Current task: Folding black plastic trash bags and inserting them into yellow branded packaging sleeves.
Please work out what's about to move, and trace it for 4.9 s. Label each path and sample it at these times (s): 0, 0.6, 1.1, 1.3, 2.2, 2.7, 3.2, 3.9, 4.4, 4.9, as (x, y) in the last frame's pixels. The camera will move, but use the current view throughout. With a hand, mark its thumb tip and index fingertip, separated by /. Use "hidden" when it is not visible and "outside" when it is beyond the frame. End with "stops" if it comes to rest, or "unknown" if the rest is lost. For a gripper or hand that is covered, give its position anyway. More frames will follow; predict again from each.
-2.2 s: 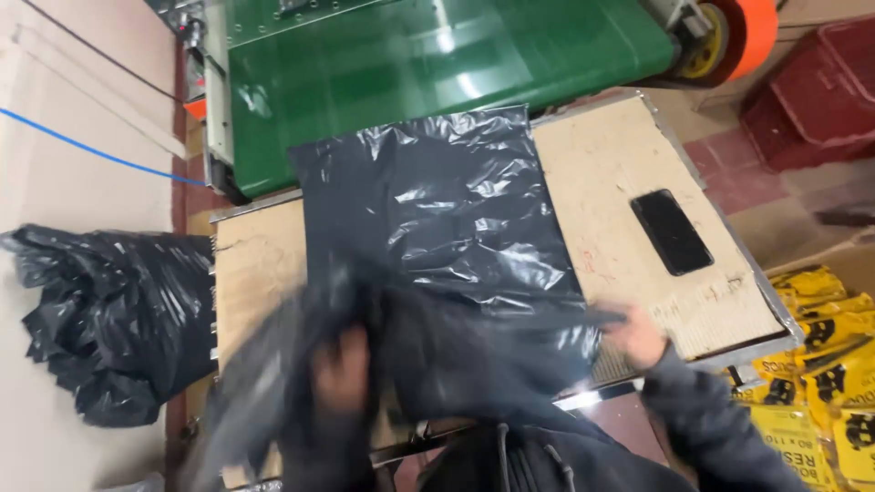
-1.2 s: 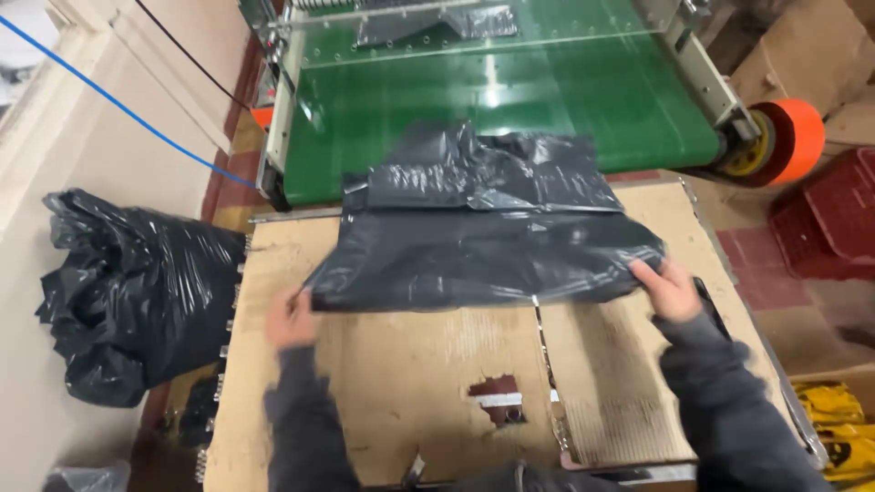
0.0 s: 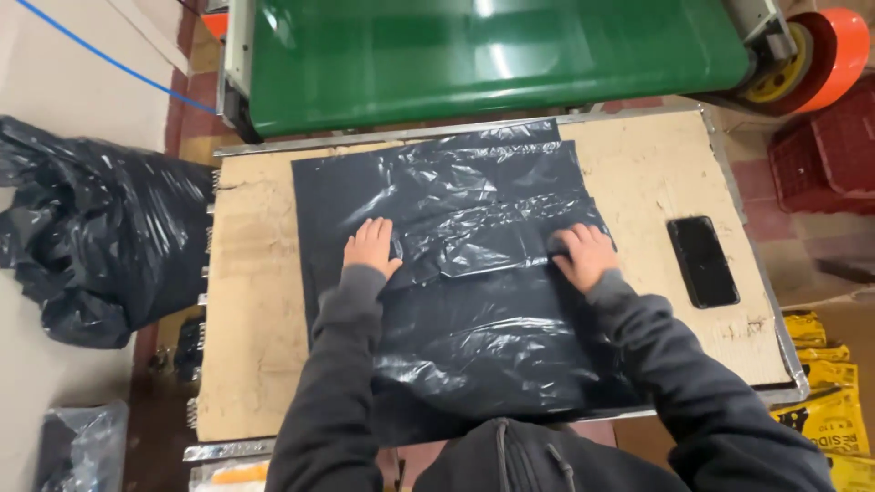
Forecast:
black plastic trash bag bundle: (451, 280) (454, 243) (443, 251) (469, 254) (474, 278) (474, 305) (479, 302) (546, 275) (538, 270) (564, 295)
left hand: (395, 266)/(383, 224) (440, 177)/(432, 151) (443, 219)/(440, 194) (370, 235)/(361, 204) (330, 277)/(324, 274) (493, 314)/(486, 277) (393, 381)/(383, 369) (473, 286)/(466, 282) (577, 324)/(548, 281) (546, 275)/(539, 262)
right hand: (558, 262)/(558, 236) (512, 206)/(506, 191) (538, 152)/(553, 140) (577, 175)/(590, 152) (609, 231)/(614, 225) (468, 296)/(477, 257) (455, 365)/(452, 318) (553, 337)/(554, 333) (601, 257)/(607, 254) (580, 264)/(568, 247)

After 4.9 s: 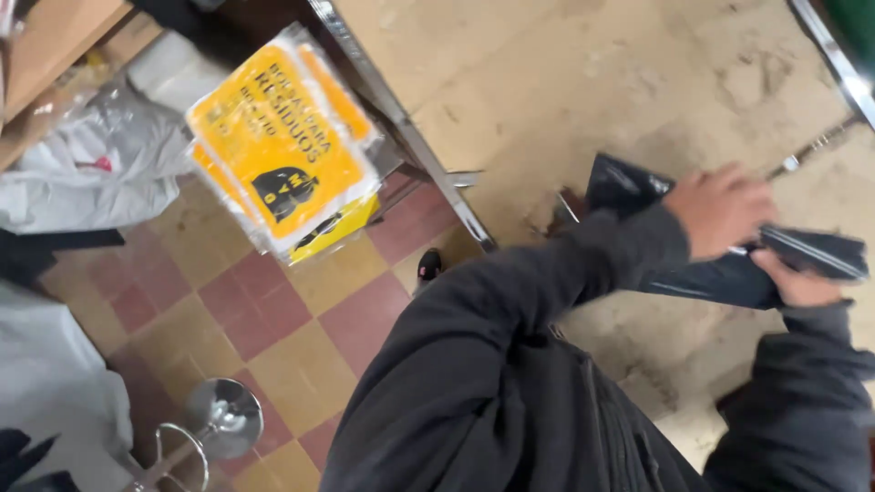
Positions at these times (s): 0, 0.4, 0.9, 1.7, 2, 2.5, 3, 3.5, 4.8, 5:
black plastic trash bag bundle: (711, 260) (631, 262) (490, 286) (462, 284) (453, 292) (537, 256) (861, 350) (800, 474) (757, 375) (770, 377)
yellow printed packaging sleeve: hidden hidden (292, 203) (294, 183) (296, 187) (395, 234) outside outside outside outside
left hand: (743, 226)/(761, 209) (378, 251)/(382, 244) (330, 236)/(333, 234) (350, 228)/(333, 220) (342, 219)/(338, 220) (460, 348)/(462, 308) (823, 284)/(806, 281) (813, 293)/(787, 267) (727, 272)/(745, 263) (726, 281)/(742, 272)
right hand: (757, 261)/(773, 238) (699, 287)/(714, 268) (541, 290)/(550, 273) (508, 280)/(513, 274) (494, 283)/(501, 279) (518, 266)/(527, 252) (860, 376)/(867, 374) outside (711, 424)/(691, 410) (836, 427)/(827, 425)

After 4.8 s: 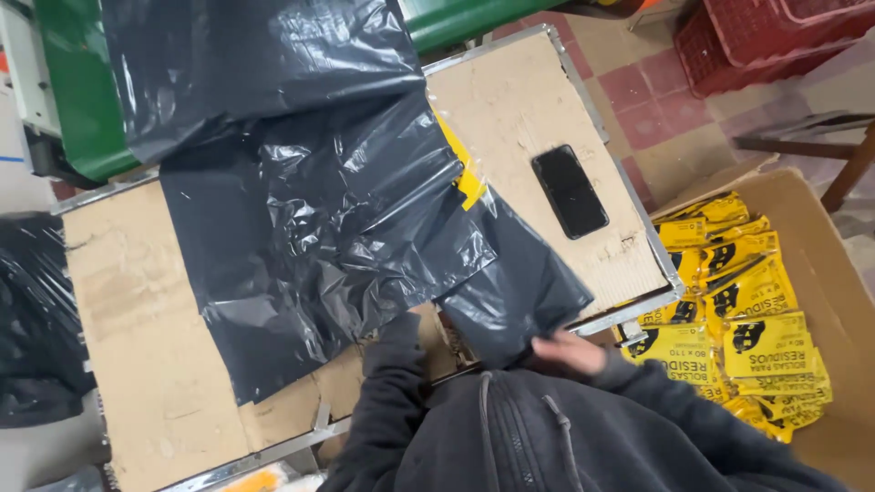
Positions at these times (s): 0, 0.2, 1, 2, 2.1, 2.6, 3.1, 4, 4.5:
black plastic trash bag bundle: (513, 280) (503, 288) (523, 352) hidden hidden hidden hidden hidden hidden
yellow printed packaging sleeve: (459, 164) (467, 163) (521, 269) (775, 275) (710, 259) hidden hidden hidden hidden
black plastic trash bag bundle: (301, 178) (301, 178) (301, 178) (301, 178) (301, 178) (256, 225) (268, 283) (304, 232) (306, 280)
left hand: (421, 285)/(415, 274) (426, 291)/(419, 281) (444, 371)/(444, 362) (450, 365)/(449, 363) (427, 367)/(426, 367) (347, 379)/(376, 375) (200, 412)/(236, 384) (220, 352)/(199, 359) (287, 356)/(257, 347)
right hand: (542, 338)/(540, 337) (548, 254)/(549, 255) (581, 338)/(582, 337) (642, 264)/(648, 254) (513, 243)/(520, 221) (387, 284)/(385, 271) (451, 297)/(447, 274) (465, 234)/(488, 225) (453, 302)/(454, 275)

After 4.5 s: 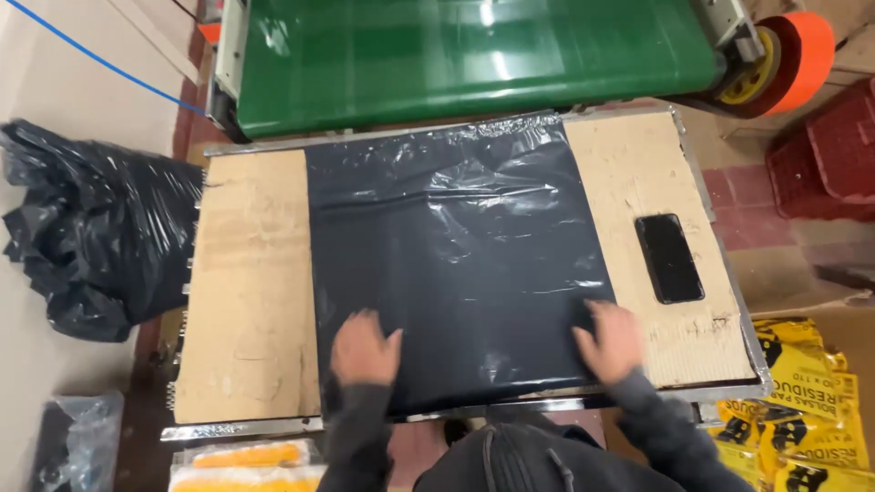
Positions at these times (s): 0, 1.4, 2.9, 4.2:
black plastic trash bag bundle: (454, 267) (469, 274) (479, 345) (507, 307)
left hand: (399, 334)/(374, 317) (331, 229)/(327, 213) (436, 435)/(422, 429) (383, 491)/(384, 482)
right hand: (574, 332)/(584, 306) (547, 182)/(545, 173) (440, 429)/(435, 387) (563, 269)/(564, 266)

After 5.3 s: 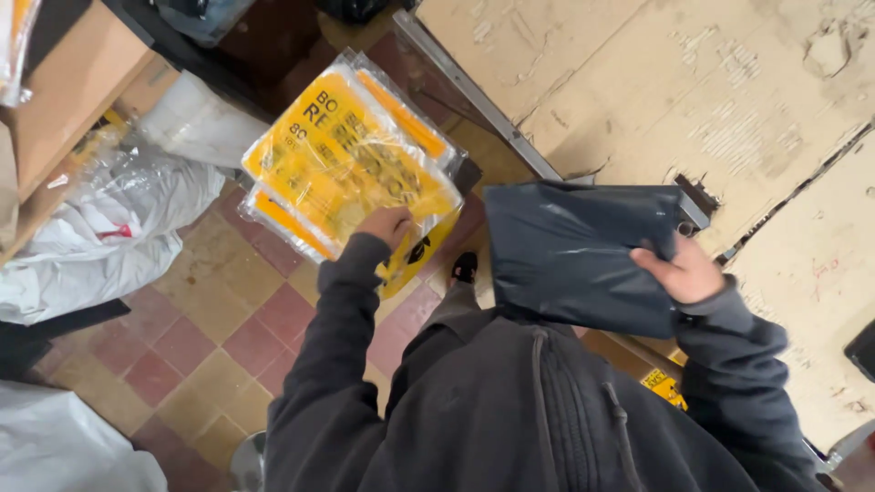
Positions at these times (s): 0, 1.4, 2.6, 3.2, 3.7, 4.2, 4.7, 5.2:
black plastic trash bag bundle: (581, 257) outside (704, 383) (750, 376) (719, 364) outside outside hidden
yellow printed packaging sleeve: (376, 198) outside outside outside outside outside outside outside
left hand: (407, 223)/(403, 225) (830, 250)/(826, 252) (793, 289)/(791, 277) (686, 260)/(673, 255) (711, 294)/(713, 285) (794, 489)/outside outside (697, 344)/(702, 341)
right hand: (640, 258)/(646, 257) outside (782, 452)/(779, 444) (787, 466)/(753, 452) (829, 383)/(820, 386) outside outside (862, 285)/(873, 282)

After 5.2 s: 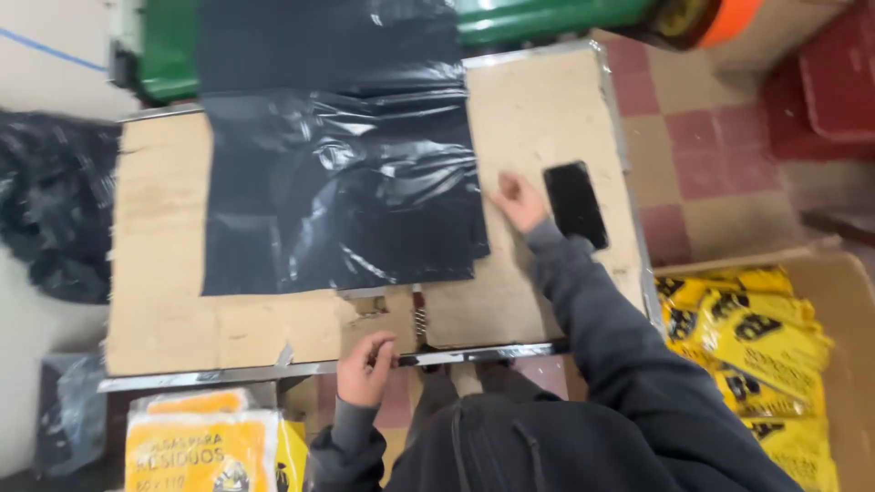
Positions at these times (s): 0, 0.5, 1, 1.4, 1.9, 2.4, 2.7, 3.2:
black plastic trash bag bundle: (342, 150) (320, 138) (346, 200) (340, 213) (371, 160) (365, 197) (371, 214) (368, 202)
left hand: (391, 345)/(396, 339) (325, 309)/(358, 311) (257, 356)/(255, 329) (247, 254)/(252, 234) (251, 253)/(240, 261) (266, 186)/(269, 176) (300, 138)/(300, 132) (313, 79)/(311, 61)
right hand: (492, 194)/(505, 181) (381, 208)/(391, 200) (457, 296)/(453, 298) (507, 231)/(505, 236) (489, 227)/(509, 232) (380, 242)/(384, 219) (336, 214)/(332, 182) (440, 103)/(453, 68)

